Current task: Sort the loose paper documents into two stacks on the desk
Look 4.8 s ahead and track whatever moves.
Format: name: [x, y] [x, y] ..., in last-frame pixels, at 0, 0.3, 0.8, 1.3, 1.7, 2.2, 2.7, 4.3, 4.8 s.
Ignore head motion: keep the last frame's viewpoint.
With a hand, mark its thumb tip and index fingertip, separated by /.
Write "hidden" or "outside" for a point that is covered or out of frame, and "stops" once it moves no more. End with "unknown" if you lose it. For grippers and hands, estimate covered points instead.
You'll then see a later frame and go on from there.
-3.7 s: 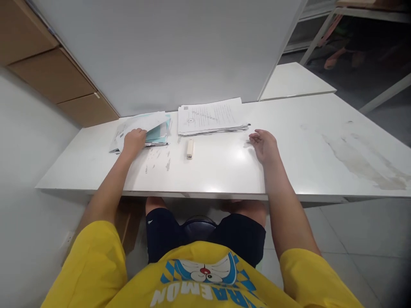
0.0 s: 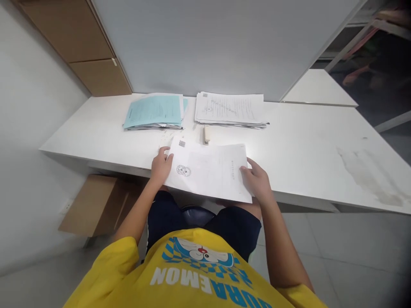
white document with round emblem and QR code: [208, 169] [208, 168] [214, 169] [224, 166] [221, 165] [223, 162] [216, 162] [229, 110] [229, 110]
left hand: [170, 154]/[169, 149] [172, 158]/[175, 159] [176, 161]/[178, 160] [183, 158]/[183, 149] [205, 150]/[211, 136] [202, 147]/[212, 138] [203, 138]/[207, 131] [161, 133]/[155, 125] [160, 131]/[146, 123]
right hand: [242, 166]/[243, 157] [242, 164]/[245, 155] [245, 164]/[250, 155] [254, 162]/[252, 156] [251, 161]/[252, 154] [253, 160]/[254, 153] [251, 164]/[251, 155] [275, 127]/[269, 125] [172, 115]/[178, 107]

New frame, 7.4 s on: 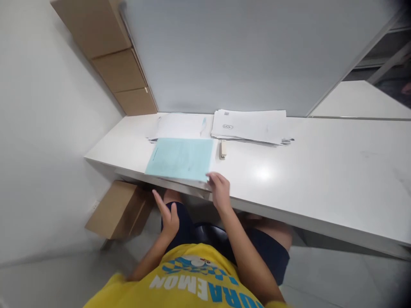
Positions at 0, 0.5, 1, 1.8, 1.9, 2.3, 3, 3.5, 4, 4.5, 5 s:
light blue document: [181, 159] [207, 205] [208, 201] [235, 159] [236, 163] [234, 173] [238, 173] [245, 170] [231, 184] [233, 174] [235, 176]
white sheet with printed text: hidden hidden hidden hidden hidden hidden [189, 168] [203, 128] [179, 126] [193, 127] [192, 128]
left hand: [173, 200]/[154, 189] [173, 202]/[175, 196] [176, 193]/[179, 199] [189, 159]/[189, 156] [194, 156]/[193, 152] [189, 155]/[191, 165] [196, 152]/[189, 162] [181, 120]/[172, 131] [160, 127]/[154, 127] [175, 133]/[168, 126] [228, 163]/[233, 156]
right hand: [210, 172]/[205, 175] [263, 218]/[260, 221] [247, 213]/[249, 211] [269, 184]/[272, 176] [269, 182]/[272, 175] [275, 182]/[274, 178] [274, 182]/[275, 183] [277, 183]/[278, 187] [271, 190]/[270, 199] [269, 175]/[271, 181] [270, 178]/[272, 184]

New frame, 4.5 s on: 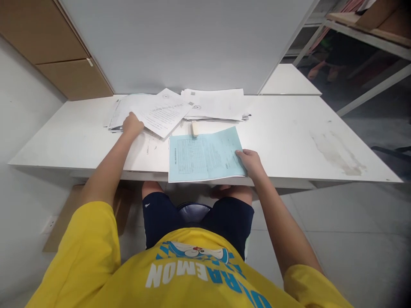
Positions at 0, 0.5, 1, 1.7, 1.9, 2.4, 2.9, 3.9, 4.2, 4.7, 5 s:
light blue document: [205, 157] [207, 158] [211, 158] [218, 121] [219, 111] [216, 109] stops
white sheet with printed text: [161, 113] [160, 114] [160, 114] [156, 115] [161, 114] [155, 102] [121, 105] [131, 162] [134, 181] hidden hidden
blank white sheet: [128, 107] [128, 107] [128, 107] [128, 107] [128, 107] [128, 107] [138, 118] [181, 159] [167, 162] [163, 171] [157, 171]
left hand: [141, 121]/[130, 114] [200, 147]/[204, 139] [200, 146]/[204, 138] [154, 136]/[156, 129] [141, 131]/[146, 131] [134, 130]/[135, 123] [124, 134]/[124, 127] unknown
right hand: [235, 152]/[237, 156] [236, 154]/[238, 159] [242, 155]/[245, 162] unknown

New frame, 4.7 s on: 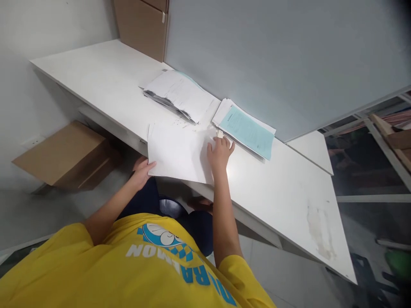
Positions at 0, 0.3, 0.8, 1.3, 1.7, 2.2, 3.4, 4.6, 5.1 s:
blank white sheet: [182, 154] [182, 151] [237, 157] [234, 149] [220, 172] [231, 172] [235, 171] [249, 181] [320, 118]
left hand: [157, 160]/[157, 156] [160, 160]/[161, 158] [186, 134]/[188, 132] [188, 132]/[188, 133] [188, 128]/[190, 130] [196, 141]/[201, 139] [212, 148]/[222, 141] [210, 143]/[219, 137] [211, 144]/[219, 134]
right hand: [211, 145]/[212, 138] [218, 158]/[216, 147] [279, 182]/[304, 182] [248, 180]/[250, 179] [248, 185]/[251, 180] [259, 191]/[267, 186] [260, 189]/[260, 186] [284, 204]/[290, 206] [326, 166]/[337, 163]

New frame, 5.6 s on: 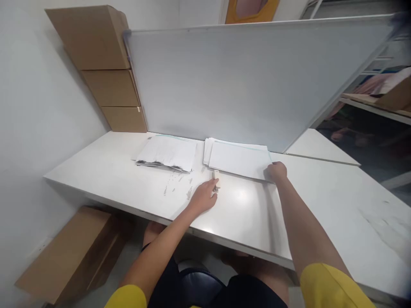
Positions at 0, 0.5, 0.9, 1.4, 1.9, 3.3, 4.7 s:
white papers with black smudged edge: [167, 152] [167, 152] [172, 154] [166, 151] [166, 151] [162, 150] [209, 231]
left hand: [215, 194]/[220, 180] [219, 196]/[223, 180] [198, 171]/[200, 159] [179, 159]/[183, 154] [180, 163]/[178, 152] [172, 158]/[175, 157] outside
right hand: [267, 166]/[270, 163] [276, 172]/[271, 169] [258, 181]/[257, 182] [253, 180]/[252, 178] [256, 180]/[255, 178] [256, 180]/[254, 178] [231, 249]/[228, 243]

